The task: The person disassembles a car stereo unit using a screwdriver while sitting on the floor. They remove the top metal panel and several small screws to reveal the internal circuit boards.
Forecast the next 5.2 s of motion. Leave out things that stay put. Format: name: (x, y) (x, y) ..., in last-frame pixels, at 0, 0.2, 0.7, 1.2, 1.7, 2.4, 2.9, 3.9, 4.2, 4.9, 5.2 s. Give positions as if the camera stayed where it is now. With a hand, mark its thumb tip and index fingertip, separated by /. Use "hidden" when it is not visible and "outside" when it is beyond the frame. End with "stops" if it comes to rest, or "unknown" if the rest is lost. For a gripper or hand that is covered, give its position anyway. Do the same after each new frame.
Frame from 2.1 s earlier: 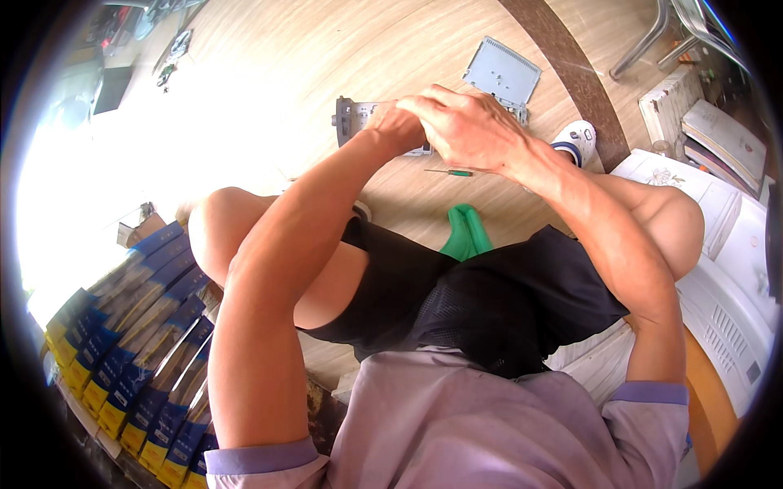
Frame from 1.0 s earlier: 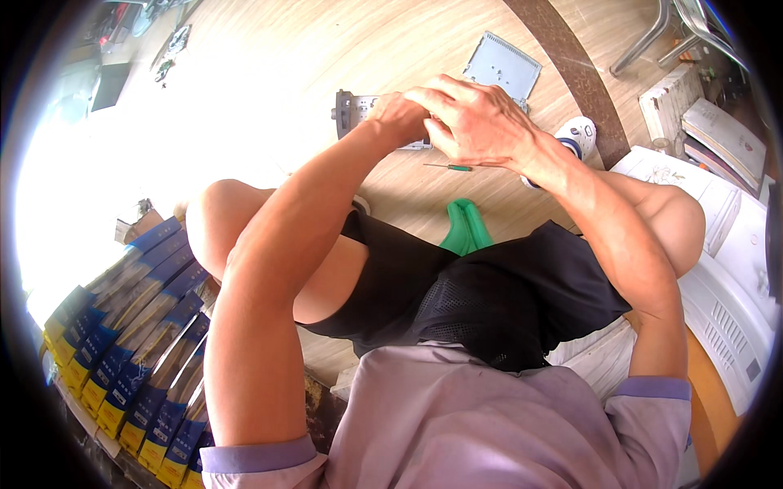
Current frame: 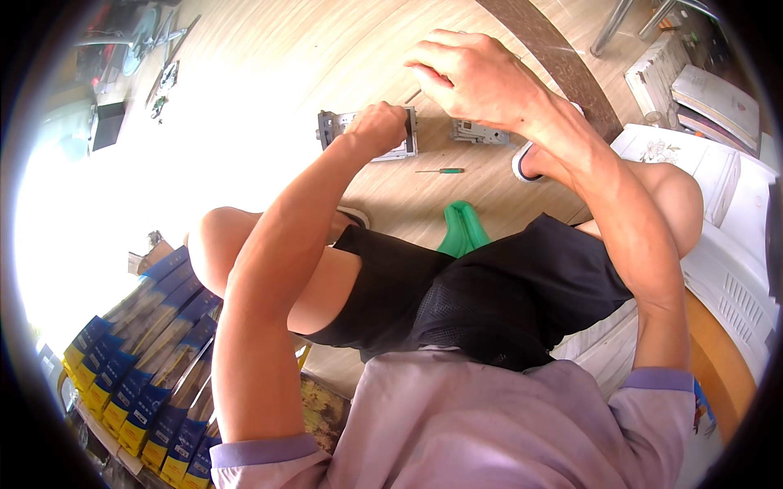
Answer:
red-handled screwdriver: (416, 92) (419, 92) (418, 94) (419, 90) (451, 54) hidden hidden (392, 91) (393, 99) (402, 109) (399, 111)
left hand: (399, 124)/(392, 127) (401, 125)/(394, 127) (400, 127)/(394, 125) (400, 126)/(394, 130) (397, 116)/(391, 121) (469, 64)/(466, 70) (459, 58)/(456, 63) (257, 183)/(258, 173) (236, 175)/(236, 161) (249, 104)/(252, 96) (258, 93)/(261, 84)
right hand: (421, 70)/(416, 62) (423, 69)/(419, 62) (421, 71)/(419, 64) (425, 67)/(417, 58) (470, 25)/(477, 24) (699, 73)/(698, 65) (692, 57)/(687, 52) (403, 93)/(398, 79) (396, 100)/(391, 89) (403, 111)/(402, 101) (401, 114)/(400, 104)

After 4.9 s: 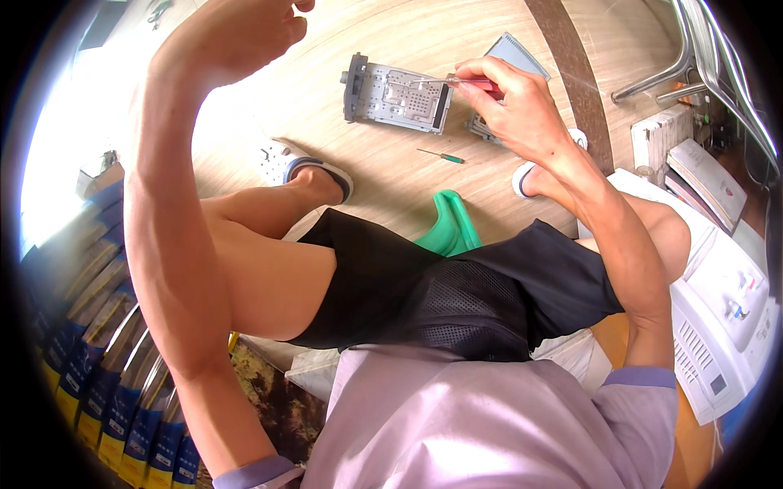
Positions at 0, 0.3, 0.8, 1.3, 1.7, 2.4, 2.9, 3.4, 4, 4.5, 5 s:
red-handled screwdriver: (462, 82) (458, 83) (436, 74) (420, 74) (412, 68) hidden hidden hidden hidden hidden hidden
left hand: (297, 10)/(300, 5) (313, 2)/outside (293, 124)/(292, 103) (241, 191)/(234, 165) (244, 170)/(237, 141) (344, 30)/(349, 16) (395, 93)/(390, 82) (407, 85)/(400, 79) stops
right hand: (465, 85)/(463, 75) (461, 86)/(460, 76) (431, 81)/(456, 71) (427, 79)/(437, 67) (424, 75)/(420, 59) (432, 74)/(422, 59) (416, 85)/(406, 77) (410, 77)/(405, 70) (408, 79)/(401, 70) (410, 83)/(398, 72) (406, 85)/(394, 72)

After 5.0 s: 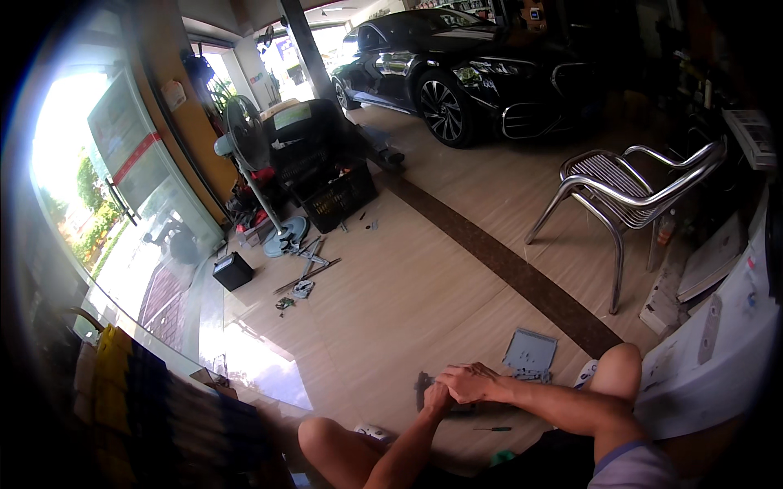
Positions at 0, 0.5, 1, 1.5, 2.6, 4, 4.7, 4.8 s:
red-handled screwdriver: hidden hidden hidden hidden hidden hidden (473, 367) (467, 385)
left hand: (457, 386)/(452, 386) (459, 386)/(453, 383) (462, 383)/(458, 381) (465, 383)/(463, 378) (450, 378)/(446, 382) (508, 350)/(507, 355) (411, 341)/(407, 342) (398, 363)/(393, 358)
right hand: (448, 385)/(441, 379) (449, 383)/(440, 376) (457, 383)/(450, 377) (458, 383)/(454, 381) (468, 347)/(462, 342) (622, 268)/(619, 272) (479, 366)/(473, 363) (471, 386)/(467, 380)

